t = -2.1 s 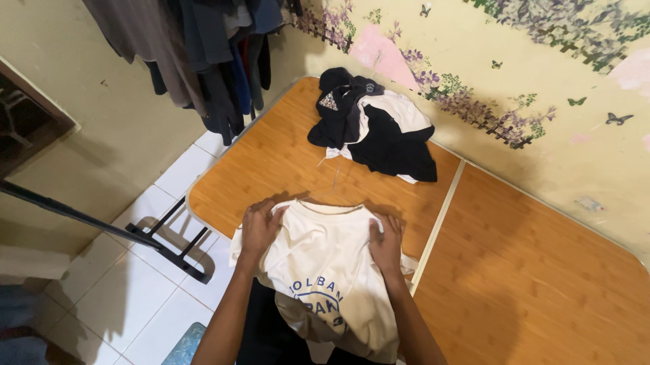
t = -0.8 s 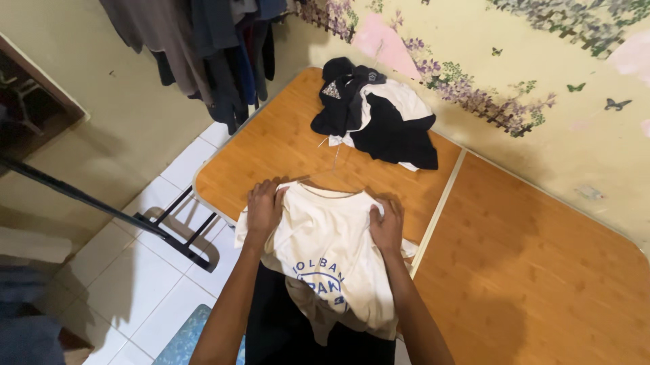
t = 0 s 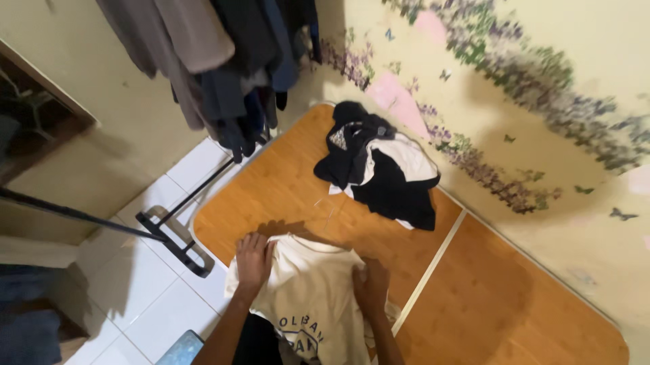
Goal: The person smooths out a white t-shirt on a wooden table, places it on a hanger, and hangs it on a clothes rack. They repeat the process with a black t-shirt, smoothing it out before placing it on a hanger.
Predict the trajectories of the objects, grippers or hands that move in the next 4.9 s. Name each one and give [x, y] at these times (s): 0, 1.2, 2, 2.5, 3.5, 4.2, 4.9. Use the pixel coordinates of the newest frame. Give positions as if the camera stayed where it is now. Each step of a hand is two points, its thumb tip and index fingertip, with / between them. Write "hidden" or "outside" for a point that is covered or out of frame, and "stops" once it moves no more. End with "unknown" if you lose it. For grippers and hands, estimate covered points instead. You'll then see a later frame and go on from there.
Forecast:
white printed t-shirt on a wire hanger: [308, 299] [341, 293] [389, 259] [350, 226] [160, 58] outside outside
left hand: [275, 239]/[267, 241] [293, 218]/[260, 193] [304, 254]/[291, 226] [226, 171]/[217, 164] [179, 97]/[164, 92] [165, 66]/[179, 68] [132, 34]/[148, 23]
right hand: [355, 268]/[361, 258] [443, 287]/[444, 300] [584, 241]/[585, 251] [546, 188]/[550, 197] outside outside outside

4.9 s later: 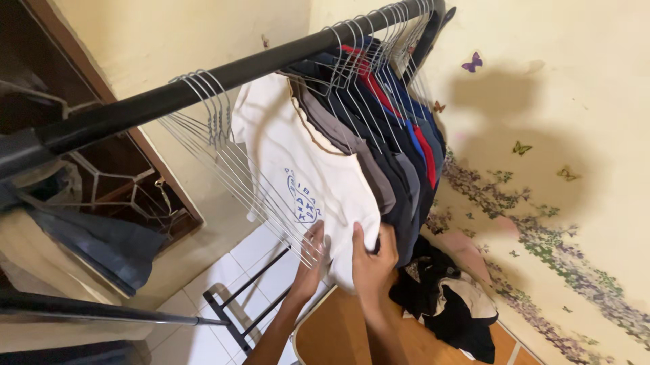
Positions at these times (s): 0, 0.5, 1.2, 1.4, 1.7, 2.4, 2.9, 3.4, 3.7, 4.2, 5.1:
white printed t-shirt on a wire hanger: [305, 182] [307, 190] [309, 248] stops
black t-shirt with patterned pocket: [414, 279] [414, 279] [414, 279] [414, 279] [414, 279] [414, 279] [414, 279] [397, 295] [389, 335] outside outside
bundle of black and white clothes: [459, 309] [459, 309] [459, 309] [459, 309] [459, 309] [459, 309] [459, 309] [459, 309] [459, 309] [433, 359] outside
left hand: [322, 244]/[322, 223] [309, 278]/[312, 261] [329, 313]/[326, 302] [336, 320]/[333, 308] [357, 336]/[353, 324] outside [422, 327]/[419, 308] [393, 336]/[392, 324] outside outside outside
right hand: [358, 224]/[367, 224] [368, 285]/[373, 284] [395, 339]/[395, 338] [407, 353]/[407, 352] outside outside [429, 352]/[444, 333] [418, 364]/[433, 350] outside/[430, 358] outside outside

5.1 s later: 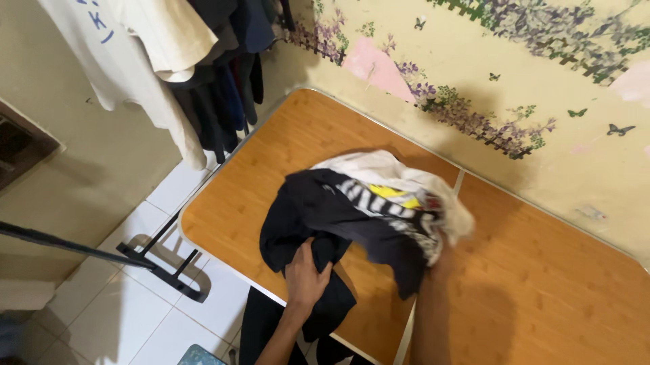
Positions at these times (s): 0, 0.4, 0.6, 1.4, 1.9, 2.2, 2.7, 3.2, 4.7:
black t-shirt with patterned pocket: [305, 259] [313, 267] [322, 284] [344, 269] [347, 254] [347, 248] [352, 246] [351, 244] [381, 316]
bundle of black and white clothes: [391, 208] [401, 223] [386, 211] [459, 187] [400, 152] [398, 145] [380, 130] [380, 138] [380, 138]
left hand: [330, 262]/[312, 237] [335, 261]/[308, 231] [335, 275]/[319, 250] [337, 292]/[317, 269] [336, 293]/[317, 275] [333, 288]/[312, 262] [333, 286]/[317, 270] [333, 285]/[313, 267] [334, 326]/[332, 307]
right hand: [431, 226]/[442, 216] [403, 249]/[453, 222] [376, 235]/[410, 202] [433, 150]/[446, 139] [411, 222]/[449, 202] [441, 201]/[455, 184] [368, 137]/[384, 116] [358, 165]/[370, 140] [423, 302]/[412, 280]

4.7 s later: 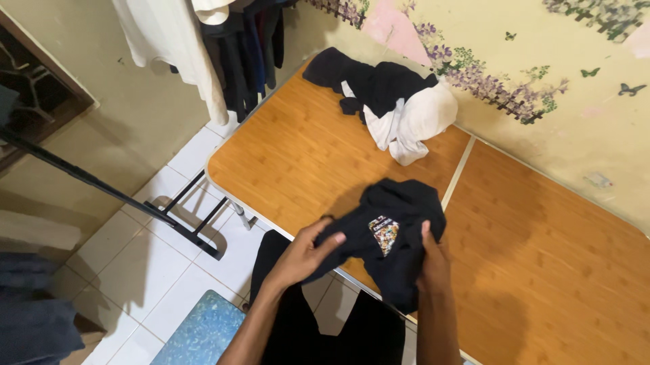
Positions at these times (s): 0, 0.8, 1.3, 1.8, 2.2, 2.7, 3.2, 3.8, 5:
black t-shirt with patterned pocket: [386, 238] [353, 255] [373, 251] [363, 261] [345, 262] [342, 317] [316, 195] [317, 200] [319, 200]
left hand: [344, 235]/[341, 224] [340, 242]/[325, 229] [324, 279]/[326, 250] [327, 264]/[329, 242] [273, 248]/[274, 228] [248, 312]/[265, 277] [302, 166]/[285, 140] [305, 203]/[290, 179] [347, 224]/[336, 199]
right hand: [426, 224]/[416, 208] [361, 243]/[377, 196] [409, 219]/[411, 208] [373, 264]/[372, 247] [418, 258]/[415, 228] [456, 297]/[437, 279] [362, 175]/[374, 141] [378, 232]/[391, 208] [389, 270]/[395, 268]

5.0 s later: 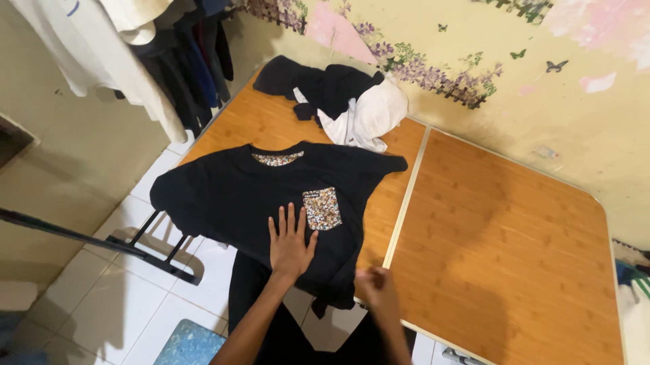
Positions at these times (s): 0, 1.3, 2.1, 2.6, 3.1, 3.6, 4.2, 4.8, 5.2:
left hand: [315, 231]/[301, 207] [330, 203]/[329, 194] [362, 178]/[352, 159] [363, 182]/[349, 159] [343, 175]/[340, 161] [250, 191]/[222, 172] [251, 175]/[226, 158] [296, 228]/[272, 206] [338, 240]/[326, 216]
right hand: [360, 271]/[367, 268] [377, 213]/[380, 208] [385, 175]/[390, 179] [423, 183]/[442, 184] [355, 192]/[365, 174] [313, 200]/[324, 179] [318, 198]/[327, 175] [343, 268]/[347, 250] [365, 271]/[373, 268]

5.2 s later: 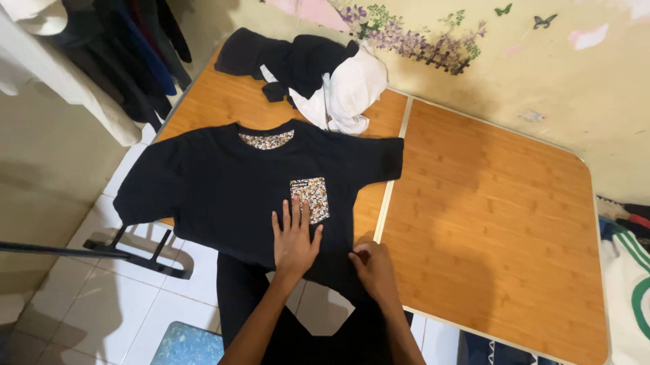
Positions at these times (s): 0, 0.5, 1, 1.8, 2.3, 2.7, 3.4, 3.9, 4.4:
left hand: [321, 226]/[305, 202] [319, 226]/[304, 203] [319, 226]/[303, 203] [321, 230]/[306, 205] [276, 197]/[262, 177] [222, 164]/[200, 145] [212, 168]/[184, 153] [205, 151]/[184, 132] [225, 183]/[210, 157]
right hand: [352, 254]/[359, 250] [352, 253]/[359, 239] [357, 252]/[357, 246] [354, 173]/[358, 151] [307, 184]/[311, 159] [288, 182]/[298, 155] [280, 150]/[286, 130] [279, 142]/[282, 120] [284, 164]/[271, 137]

